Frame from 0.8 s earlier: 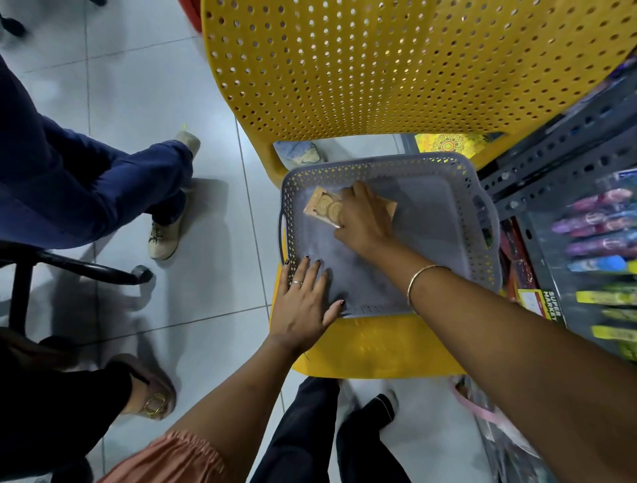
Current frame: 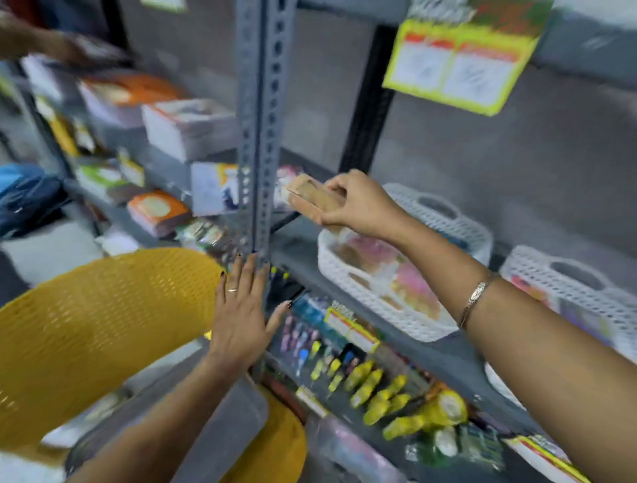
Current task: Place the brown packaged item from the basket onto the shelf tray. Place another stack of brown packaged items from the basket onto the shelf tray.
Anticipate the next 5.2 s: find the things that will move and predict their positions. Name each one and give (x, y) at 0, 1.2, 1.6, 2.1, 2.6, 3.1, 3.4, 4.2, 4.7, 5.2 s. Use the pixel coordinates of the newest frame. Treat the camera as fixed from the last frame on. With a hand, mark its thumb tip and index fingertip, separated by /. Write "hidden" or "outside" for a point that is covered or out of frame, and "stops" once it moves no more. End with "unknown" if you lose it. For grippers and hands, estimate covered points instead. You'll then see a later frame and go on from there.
stack of brown packaged items: (315, 197) (426, 291) (432, 287) stops
stack of brown packaged items: (174, 412) (174, 412) (174, 412) (174, 412) (162, 418) (166, 417) (181, 364) (376, 198) (371, 247) (363, 252)
left hand: (290, 292)/(264, 267) (412, 281)/(396, 239) (372, 272)/(351, 232) (177, 414)/(149, 408) outside outside (156, 465)/(139, 454) (335, 241)/(317, 223) (372, 251)/(356, 214) (373, 253)/(356, 217)
right hand: (312, 215)/(330, 203) (422, 313)/(419, 272) (412, 245)/(409, 223) (198, 357)/(191, 345) (180, 423)/(174, 395) (184, 421)/(180, 401) (192, 375)/(192, 353) (372, 214)/(386, 210) (364, 256)/(375, 240) (363, 270)/(365, 243)

